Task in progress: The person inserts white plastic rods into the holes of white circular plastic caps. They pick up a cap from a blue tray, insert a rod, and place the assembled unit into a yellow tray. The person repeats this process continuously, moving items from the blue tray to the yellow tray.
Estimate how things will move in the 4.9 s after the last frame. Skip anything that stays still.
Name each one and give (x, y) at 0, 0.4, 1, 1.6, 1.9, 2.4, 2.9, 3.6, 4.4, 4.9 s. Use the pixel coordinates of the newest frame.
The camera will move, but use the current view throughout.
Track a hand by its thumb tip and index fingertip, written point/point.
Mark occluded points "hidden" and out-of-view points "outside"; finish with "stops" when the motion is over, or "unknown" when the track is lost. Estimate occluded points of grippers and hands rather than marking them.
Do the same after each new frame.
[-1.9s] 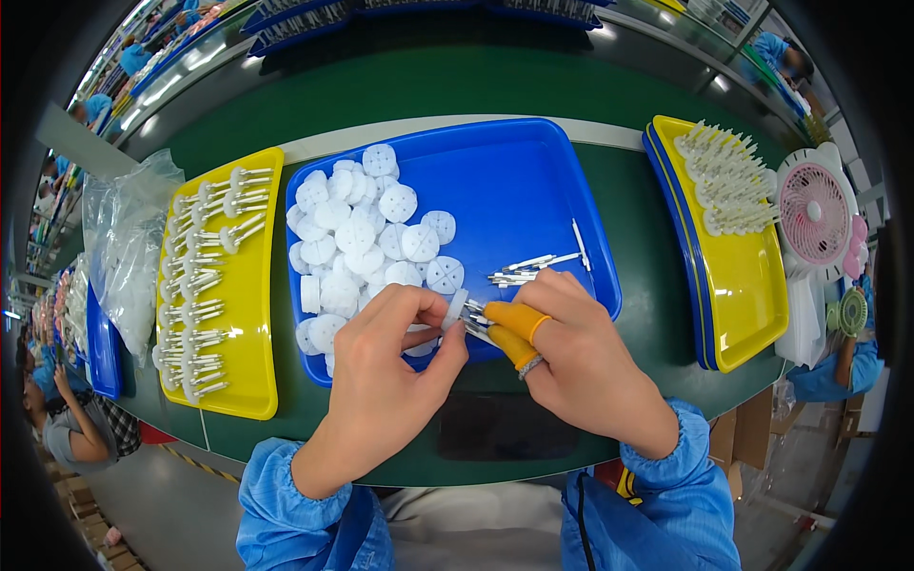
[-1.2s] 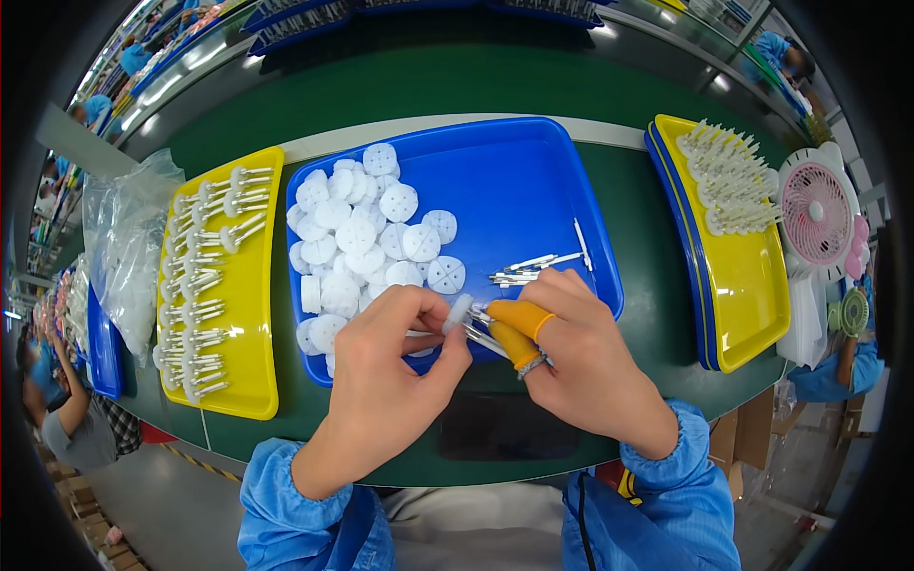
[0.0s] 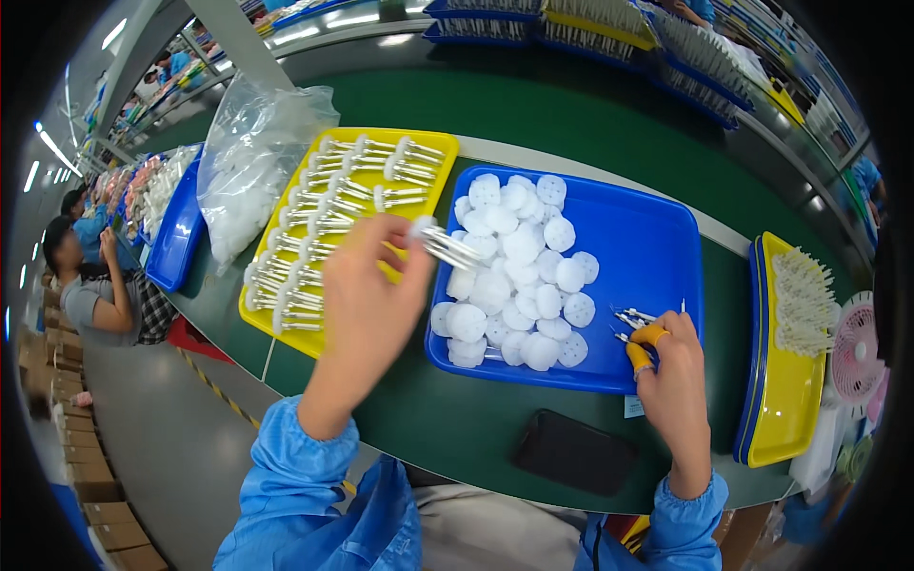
white round plastic cap: (421, 230) hidden hidden (374, 212) stops
white round plastic cap: hidden hidden hidden (538, 259) (587, 332) (580, 341) (577, 352) (576, 335) stops
thin white plastic rod: hidden hidden (625, 338) (611, 348) (598, 356) (588, 352) (582, 359) (594, 381) hidden hidden
left hand: (418, 245)/(408, 234) (370, 224)/(358, 224) (387, 217)/(372, 213) (538, 271)/(534, 247) (578, 342)/(584, 319) (574, 354)/(576, 339) (570, 370)/(575, 350) (570, 345)/(578, 330) (564, 355)/(570, 341) (570, 356)/(573, 338)
right hand: (642, 356)/(640, 341) (642, 357)/(644, 340) (632, 358)/(636, 344) (616, 374)/(616, 341) (614, 395)/(611, 352) (603, 405)/(601, 364) (596, 399)/(594, 371) (614, 399)/(602, 354) (597, 405)/(597, 377) (607, 387)/(604, 367)

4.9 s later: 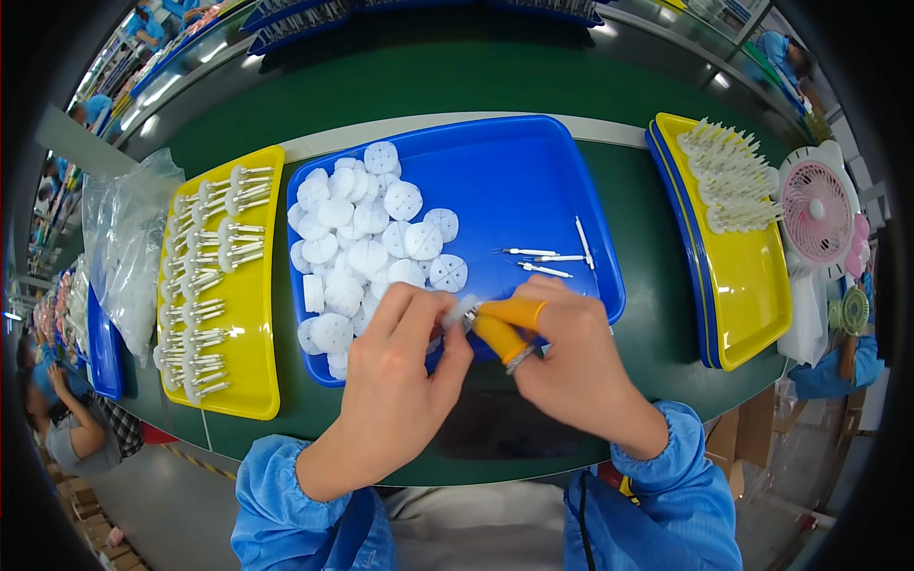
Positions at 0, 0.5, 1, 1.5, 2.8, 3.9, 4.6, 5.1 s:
white round plastic cap: (460, 311) (447, 303) (453, 307) (459, 318) (451, 305) (272, 255) (240, 276) (222, 289)
thin white plastic rod: hidden (532, 243) (532, 243) (532, 243) (532, 243) (543, 244) (537, 264) (514, 285)
thin white plastic rod: (561, 258) (561, 258) (561, 258) (561, 258) (482, 310) (297, 257) hidden hidden
thin white plastic rod: hidden (486, 343) (492, 331) hidden (487, 348) (309, 269) hidden hidden
thin white plastic rod: (470, 317) (491, 338) (490, 318) hidden (490, 341) (310, 263) hidden hidden
thin white plastic rod: hidden (490, 317) (491, 309) (473, 325) (488, 322) (310, 256) hidden hidden
left hand: (457, 329)/(452, 309) (449, 317)/(448, 297) (454, 325)/(443, 307) (454, 337)/(451, 319) (448, 320)/(444, 303) (279, 273)/(266, 268) (279, 293)/(264, 287) (339, 344)/(324, 321)
right hand: (516, 346)/(503, 327) (527, 346)/(503, 307) (536, 353)/(496, 303) (513, 366)/(495, 338) (534, 354)/(505, 318) (578, 275)/(553, 244) (558, 280)/(545, 259) (531, 304)/(511, 273)

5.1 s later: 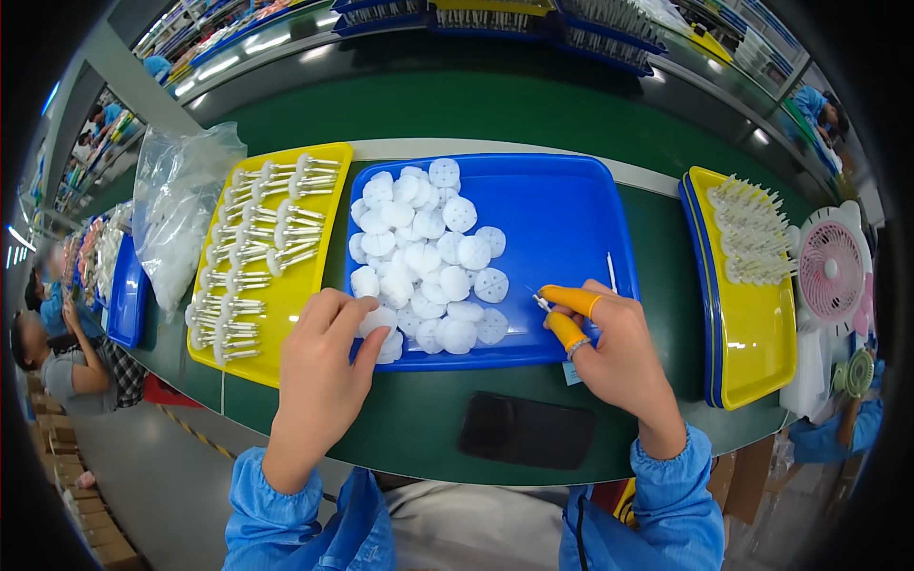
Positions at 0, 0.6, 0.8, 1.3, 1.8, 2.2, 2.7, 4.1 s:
white round plastic cap: (377, 323) (468, 307) (507, 305) (498, 303) (500, 314) (503, 321) (492, 310) (486, 308)
thin white plastic rod: (611, 273) (611, 273) (611, 273) (611, 273) (611, 273) (611, 273) (604, 277) (514, 319)
thin white plastic rod: (546, 304) (524, 328) (525, 320) (520, 318) (511, 323) (512, 327) (516, 339) (514, 341)
left hand: (378, 333)/(370, 309) (460, 320)/(456, 299) (502, 320)/(498, 298) (492, 317)/(488, 298) (498, 331)/(493, 312) (500, 341)/(498, 318) (490, 320)/(489, 306) (487, 321)/(480, 303)
right hand: (558, 324)/(545, 294) (542, 364)/(523, 315) (546, 369)/(527, 316) (544, 371)/(535, 331) (534, 374)/(521, 334) (532, 364)/(522, 341) (605, 322)/(600, 300) (545, 365)/(526, 325)

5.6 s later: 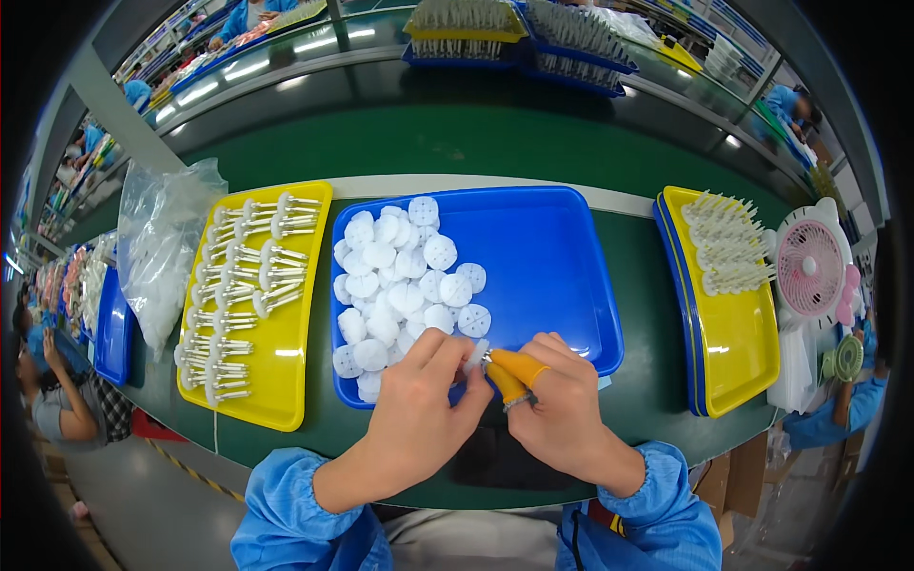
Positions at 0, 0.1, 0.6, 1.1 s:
white round plastic cap: (476, 355) (475, 351) (366, 228) hidden
thin white plastic rod: (486, 358) (483, 354) (399, 227) hidden
left hand: (476, 374)/(472, 357) (476, 369)/(470, 354) (366, 229)/(352, 228) (307, 191)/(291, 183)
right hand: (514, 400)/(507, 381) (506, 391)/(496, 370) (511, 364)/(509, 340) (493, 361)/(492, 344)

